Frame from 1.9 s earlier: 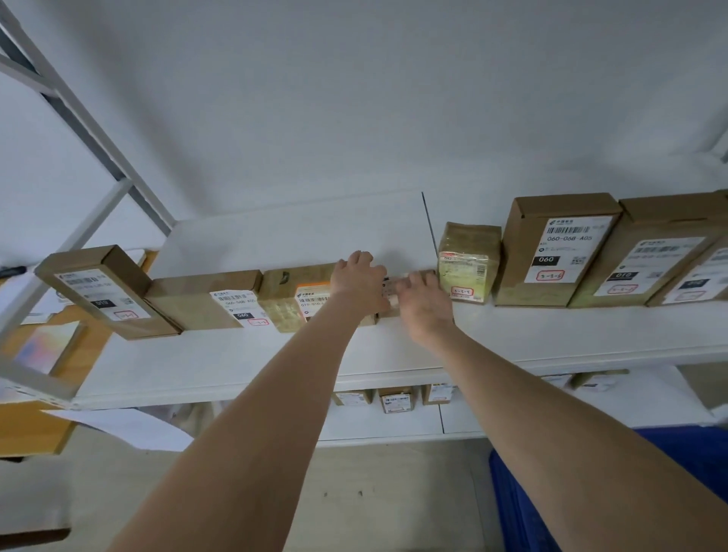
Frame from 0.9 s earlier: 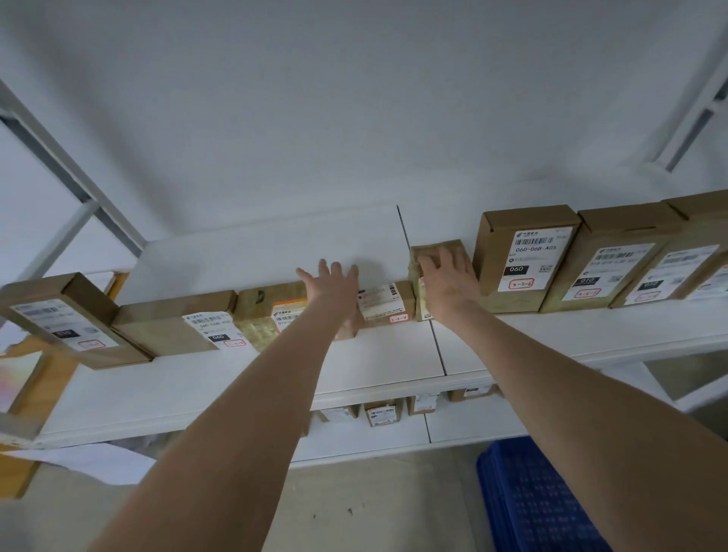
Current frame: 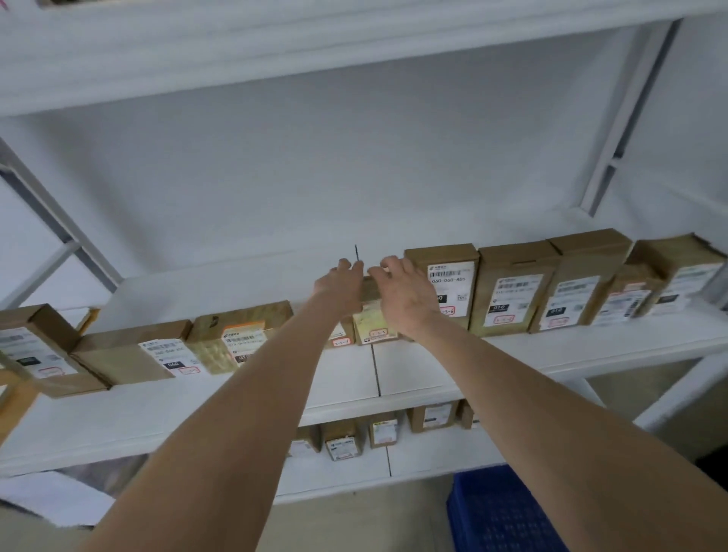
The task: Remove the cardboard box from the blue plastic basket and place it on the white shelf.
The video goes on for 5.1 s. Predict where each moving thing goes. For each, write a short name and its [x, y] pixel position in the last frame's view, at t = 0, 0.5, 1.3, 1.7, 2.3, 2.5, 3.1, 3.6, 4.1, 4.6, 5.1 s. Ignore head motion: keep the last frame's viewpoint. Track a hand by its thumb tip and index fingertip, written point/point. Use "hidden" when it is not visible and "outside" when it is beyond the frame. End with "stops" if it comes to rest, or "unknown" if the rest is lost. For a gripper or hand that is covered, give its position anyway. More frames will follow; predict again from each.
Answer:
tall flat box with 060 label: [445, 285] [445, 285] [431, 286] [435, 285] [421, 284] stops
tall flat box with 010 label: [512, 289] [512, 289] [492, 275] [495, 274] [503, 275] [500, 275] [498, 276] [501, 280] stops
tall thick box with 010 label: [578, 281] [578, 281] [578, 281] [578, 281] [564, 283] [558, 280] [545, 272] [552, 273] stops
medium worn taped box: [677, 275] [677, 275] [677, 275] [677, 275] [677, 275] [677, 275] [677, 275] [677, 275] [677, 275] [668, 278] [651, 276]
left hand: [354, 303]/[356, 261] [447, 272]/[453, 222] [422, 258]/[436, 233] [439, 261]/[441, 225] [506, 253]/[510, 214] [496, 241]/[511, 226] [509, 245]/[512, 235] [514, 246]/[515, 235] [560, 235]/[557, 200] [644, 271]/[644, 254] [634, 285]/[637, 247]
right hand: [391, 292]/[372, 261] [514, 270]/[521, 211] [511, 259]/[486, 228] [509, 254]/[490, 214] [582, 269]/[572, 219] [585, 253]/[567, 226] [569, 247]/[550, 220] [572, 242]/[547, 219] [581, 249]/[580, 203] [697, 261]/[686, 217] [700, 283]/[683, 235]

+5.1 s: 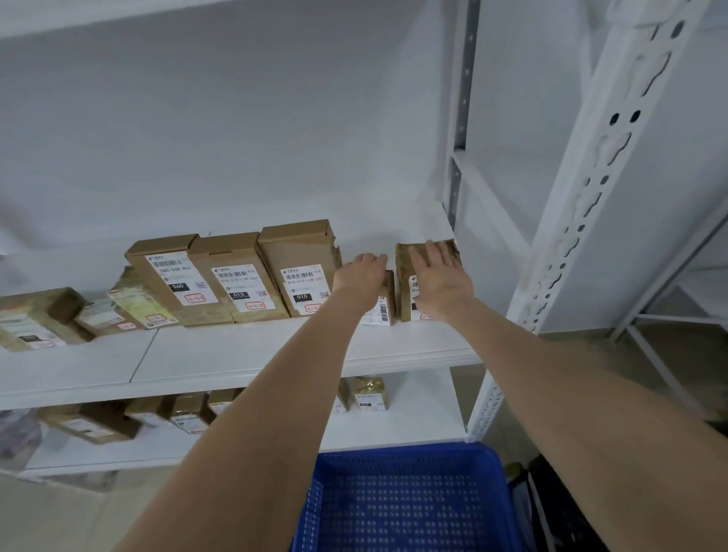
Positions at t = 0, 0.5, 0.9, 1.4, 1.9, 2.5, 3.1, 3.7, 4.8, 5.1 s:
small box with orange-topped label: [377, 298] [367, 281] [362, 278] [362, 280] [359, 283] [359, 283] [359, 283] hidden hidden hidden
medium worn taped box: [427, 280] [411, 271] [412, 270] [412, 270] [413, 269] [413, 269] [413, 269] hidden hidden hidden
left hand: [363, 291]/[381, 252] [360, 276]/[366, 253] [361, 278]/[367, 256] [358, 288]/[371, 261] [343, 358]/[350, 319] [218, 492]/[230, 438] [50, 525]/[74, 476] [61, 454]/[83, 426] [96, 398]/[94, 376] [94, 397]/[90, 376]
right hand: [423, 293]/[417, 241] [398, 286]/[395, 241] [402, 284]/[404, 242] [399, 290]/[402, 244] [397, 363]/[383, 310] [292, 486]/[282, 417] [119, 523]/[123, 462] [107, 454]/[112, 411] [143, 414]/[137, 389] [138, 418]/[133, 389]

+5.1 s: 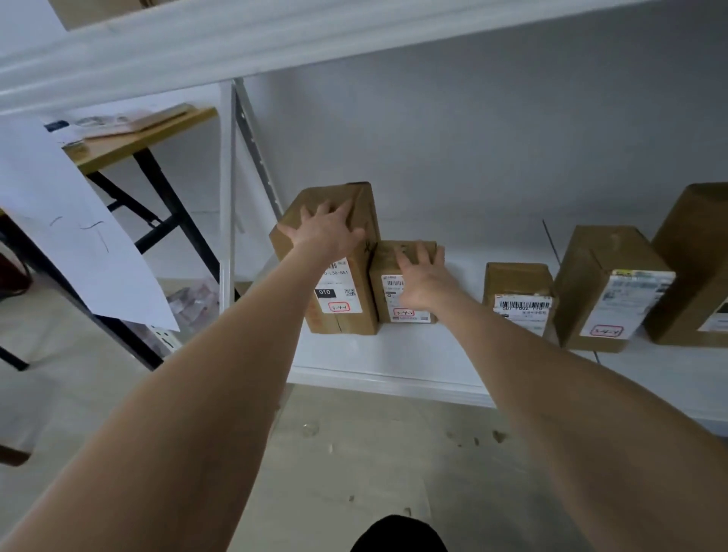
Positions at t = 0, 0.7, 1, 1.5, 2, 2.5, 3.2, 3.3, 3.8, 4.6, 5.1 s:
small short cardboard box: [519, 298] [511, 308] [463, 294] stops
narrow box with yellow tape: [610, 288] [610, 288] [610, 288] [610, 288] [615, 300] [592, 289] [533, 281] [533, 279] [525, 280] stops
large taped cardboard box: [694, 267] [694, 267] [694, 267] [694, 267] [694, 267] outside [618, 268] [618, 268] [601, 264] [586, 255] [586, 255]
left hand: [358, 228]/[349, 197] [431, 279]/[425, 274] [422, 272]/[422, 260] [466, 244]/[472, 218] [681, 271]/[661, 216] [642, 286]/[648, 251] [553, 274]/[556, 235] [542, 273]/[552, 233] [532, 271]/[542, 242] outside outside
right hand: [406, 295]/[400, 243] [522, 300]/[493, 262] [469, 293]/[452, 254] [470, 272]/[498, 207] [697, 232]/outside [711, 277]/outside [613, 267]/[632, 205] [621, 267]/[639, 197] [611, 273]/[619, 207] outside outside

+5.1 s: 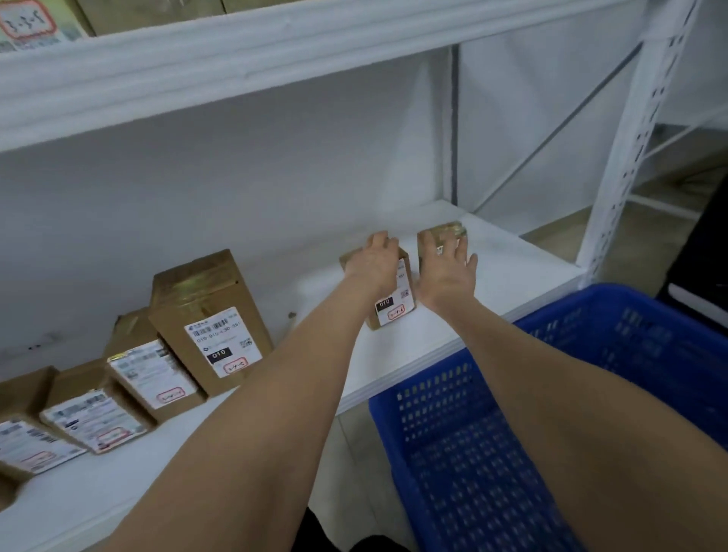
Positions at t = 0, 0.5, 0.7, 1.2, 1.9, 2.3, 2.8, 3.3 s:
cube-shaped box with 010 label: [381, 287] [380, 285] [362, 287] [306, 305] [294, 307] stops
small box with glossy tape: [442, 253] [442, 253] [421, 261] [349, 282] [337, 286] [335, 287] [333, 287] [327, 281]
left hand: [384, 272]/[390, 240] [388, 283]/[396, 242] [363, 288]/[376, 253] [301, 296]/[302, 260] [288, 314]/[291, 262] [287, 312]/[288, 271] [283, 316]/[281, 277] [275, 303]/[277, 274]
right hand: [417, 277]/[429, 228] [422, 266]/[440, 209] [403, 262]/[412, 225] [339, 272]/[333, 242] [336, 291]/[325, 246] [339, 296]/[326, 256] [332, 297]/[324, 253] [321, 292]/[326, 244]

